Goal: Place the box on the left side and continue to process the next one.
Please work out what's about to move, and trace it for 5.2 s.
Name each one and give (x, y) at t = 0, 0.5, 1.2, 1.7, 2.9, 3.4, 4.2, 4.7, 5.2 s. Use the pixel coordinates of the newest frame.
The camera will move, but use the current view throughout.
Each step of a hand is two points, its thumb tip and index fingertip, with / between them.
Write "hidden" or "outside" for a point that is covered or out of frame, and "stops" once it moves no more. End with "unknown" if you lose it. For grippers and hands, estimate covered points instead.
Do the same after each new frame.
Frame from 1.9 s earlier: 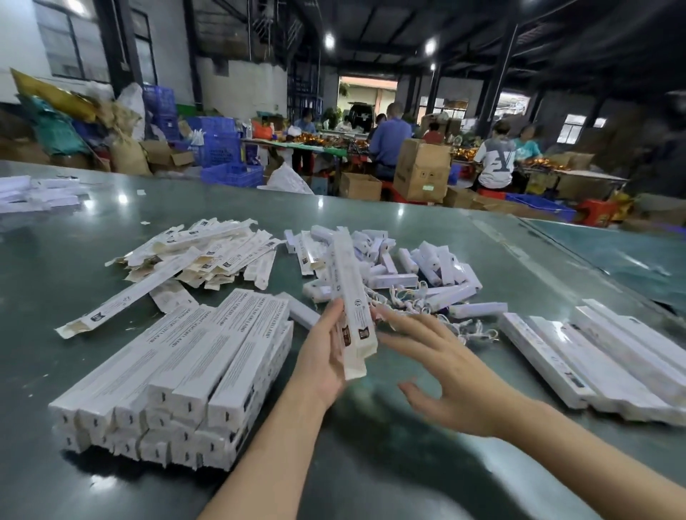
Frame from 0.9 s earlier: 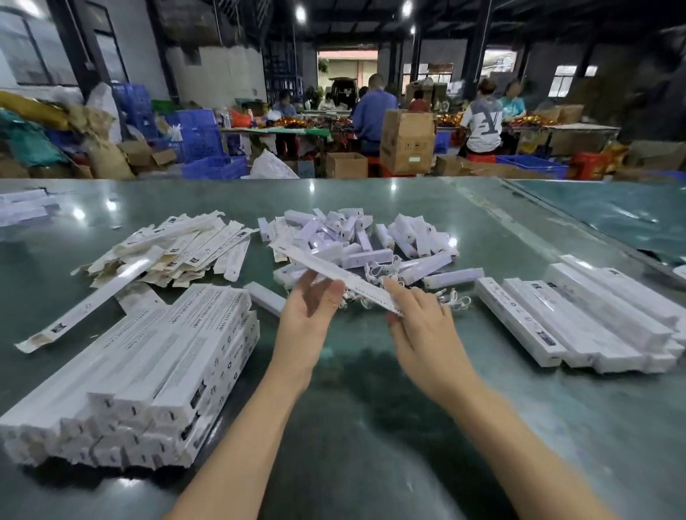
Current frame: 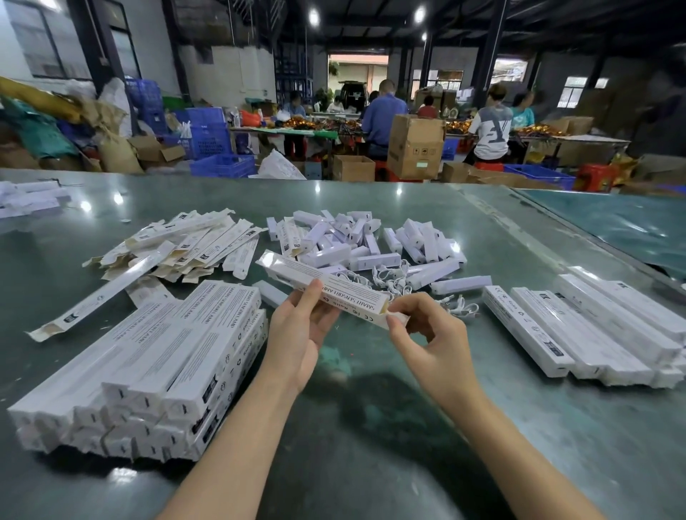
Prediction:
long white printed carton: (326, 288) (326, 286) (326, 284) (325, 281) (363, 277) (295, 269) (302, 279) (307, 287) (306, 287)
white bar lamp: (433, 274) (433, 274) (433, 274) (433, 274) (433, 274) (433, 274) (399, 275) (399, 300) (375, 302)
left hand: (320, 282)/(326, 274) (325, 286)/(326, 273) (324, 281)/(327, 269) (324, 280)/(328, 267) (347, 296)/(342, 272) (306, 268)/(319, 283) (317, 279)/(328, 288) (324, 287)/(325, 298) (324, 283)/(336, 292)
right hand: (389, 317)/(389, 316) (389, 315)/(392, 305) (388, 313)/(378, 318) (391, 312)/(380, 314) (392, 315)/(392, 280) (337, 345)/(329, 298) (419, 272)/(410, 274) (431, 291)/(415, 287) (406, 309)/(396, 286)

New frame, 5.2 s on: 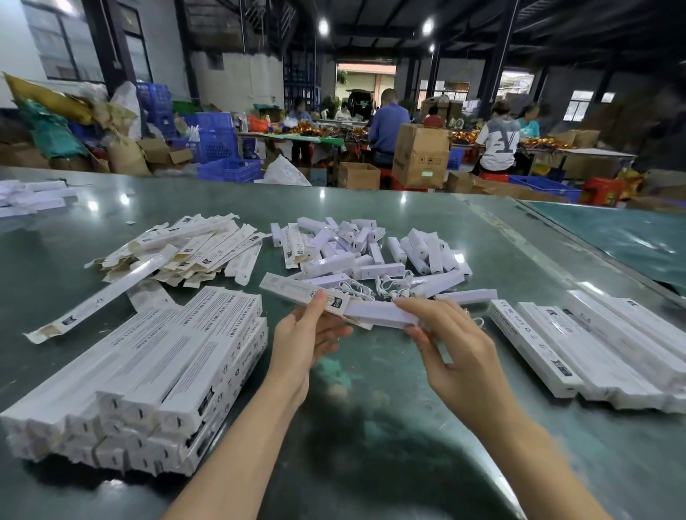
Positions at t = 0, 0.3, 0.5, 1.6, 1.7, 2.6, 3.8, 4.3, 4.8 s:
long white printed carton: (308, 296) (331, 300) (331, 301) (329, 300) (331, 301) (331, 303) (334, 306) (333, 306) (333, 313)
coiled white USB cable: (466, 323) (466, 323) (466, 323) (466, 323) (463, 320) (422, 319) (387, 335) stops
left hand: (326, 292)/(338, 302) (354, 300)/(369, 312) (352, 301)/(369, 312) (344, 299)/(356, 304) (344, 299)/(357, 304) (341, 297)/(359, 307) (350, 303)/(362, 304) (350, 304)/(362, 309) (351, 307)/(369, 313)
right hand: (410, 323)/(400, 299) (385, 334)/(398, 320) (392, 326)/(396, 326) (455, 333)/(450, 318) (450, 335)/(446, 313) (437, 313)/(430, 316) (389, 339)/(394, 339) (403, 345)/(400, 352) (399, 341)/(400, 352)

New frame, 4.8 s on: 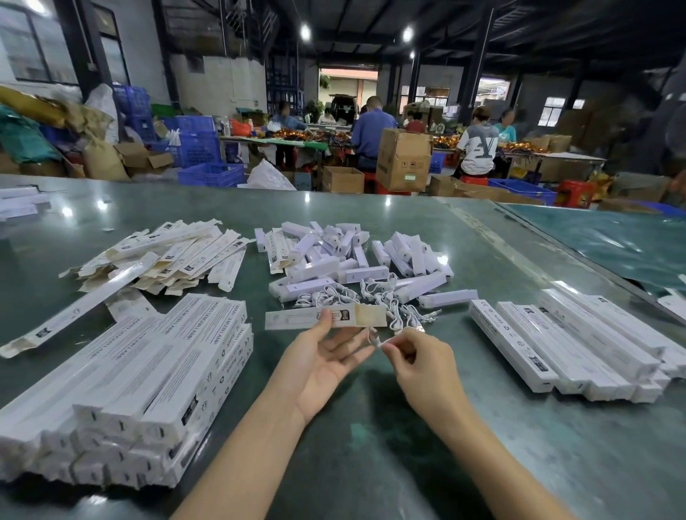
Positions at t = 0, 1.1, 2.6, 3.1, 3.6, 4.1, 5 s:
long white printed carton: (319, 317) (330, 317) (326, 309) (326, 311) (317, 309) (315, 307) (306, 306)
coiled white USB cable: (376, 339) (408, 344) (377, 322) (385, 329) (373, 332) (371, 329) (365, 311)
left hand: (337, 311)/(355, 317) (344, 311)/(363, 318) (328, 300)/(351, 310) (334, 300)/(353, 309) (326, 297)/(344, 304) (328, 296)/(347, 298) (314, 297)/(333, 298)
right hand: (385, 344)/(386, 354) (379, 338)/(383, 340) (382, 328)/(377, 320) (375, 335)/(379, 324) (370, 342)/(362, 322) (384, 338)/(387, 348) (375, 321)/(383, 335)

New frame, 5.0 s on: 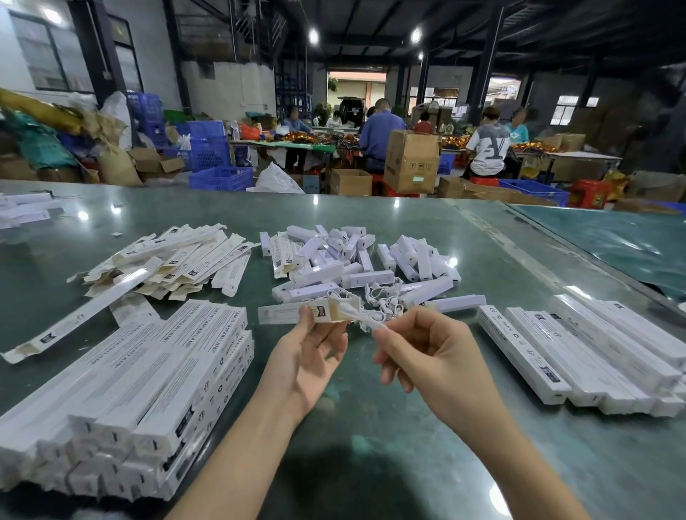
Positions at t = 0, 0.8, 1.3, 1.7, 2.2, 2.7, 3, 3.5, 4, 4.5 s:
long white printed carton: (305, 312) (334, 314) (332, 319) (322, 318) (323, 315) (322, 311) (323, 311) (327, 307) (360, 321) (379, 321)
left hand: (314, 304)/(334, 305) (358, 323)/(364, 315) (363, 328)/(365, 318) (343, 315)/(357, 312) (354, 319)/(362, 312) (356, 321)/(356, 308) (354, 319)/(357, 309) (361, 328)/(357, 311) (295, 291)/(306, 288) (314, 299)/(322, 296)
right hand: (375, 329)/(383, 344) (386, 336)/(383, 350) (390, 339)/(375, 337) (378, 345)/(390, 319) (384, 333)/(384, 321) (382, 331)/(383, 309) (384, 334)/(381, 315) (384, 348)/(381, 328) (414, 333)/(411, 321) (434, 324)/(432, 325)

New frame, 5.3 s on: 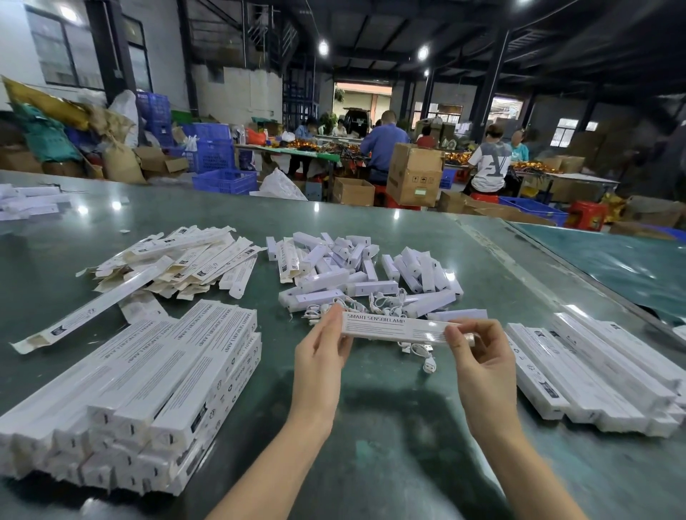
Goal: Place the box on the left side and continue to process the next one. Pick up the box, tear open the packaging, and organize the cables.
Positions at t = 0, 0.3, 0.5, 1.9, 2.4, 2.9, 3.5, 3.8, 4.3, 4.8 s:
long white printed carton: (394, 328) (393, 326) (396, 326) (238, 363) (214, 362) (198, 371) stops
long white printed carton: (242, 277) (242, 277) (242, 277) (242, 277) (242, 277) (242, 277) (240, 269) (252, 265) (327, 298) (373, 313)
right hand: (448, 325)/(454, 331) (445, 325)/(452, 330) (448, 325)/(455, 330) (174, 399)/(215, 380) (139, 380)/(175, 382) (263, 238)/(251, 267) (220, 275)/(240, 287) (258, 243)/(257, 261) (345, 372)/(333, 376) (405, 313)/(415, 291)

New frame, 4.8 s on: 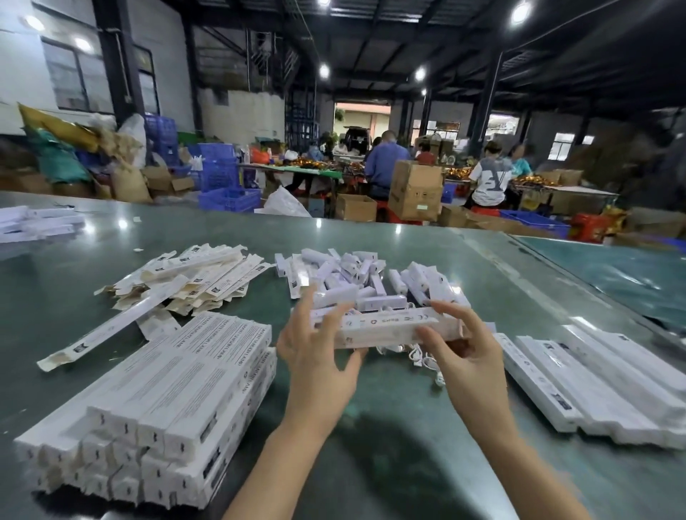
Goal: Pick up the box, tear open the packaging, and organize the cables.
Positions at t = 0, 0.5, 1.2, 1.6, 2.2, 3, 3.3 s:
long white printed carton: (386, 327) (377, 332) (355, 325) (348, 323) (348, 322) (347, 301) (383, 332)
left hand: (361, 348)/(353, 302) (365, 322)/(386, 336) (366, 332)/(365, 315) (365, 337)/(353, 319) (366, 336)/(350, 315) (363, 334)/(358, 307) (342, 349)/(355, 308)
right hand: (418, 327)/(428, 306) (403, 360)/(392, 345) (402, 364)/(410, 354) (390, 369)/(398, 365) (398, 361)/(390, 350) (391, 363)/(397, 332) (407, 351)/(421, 317)

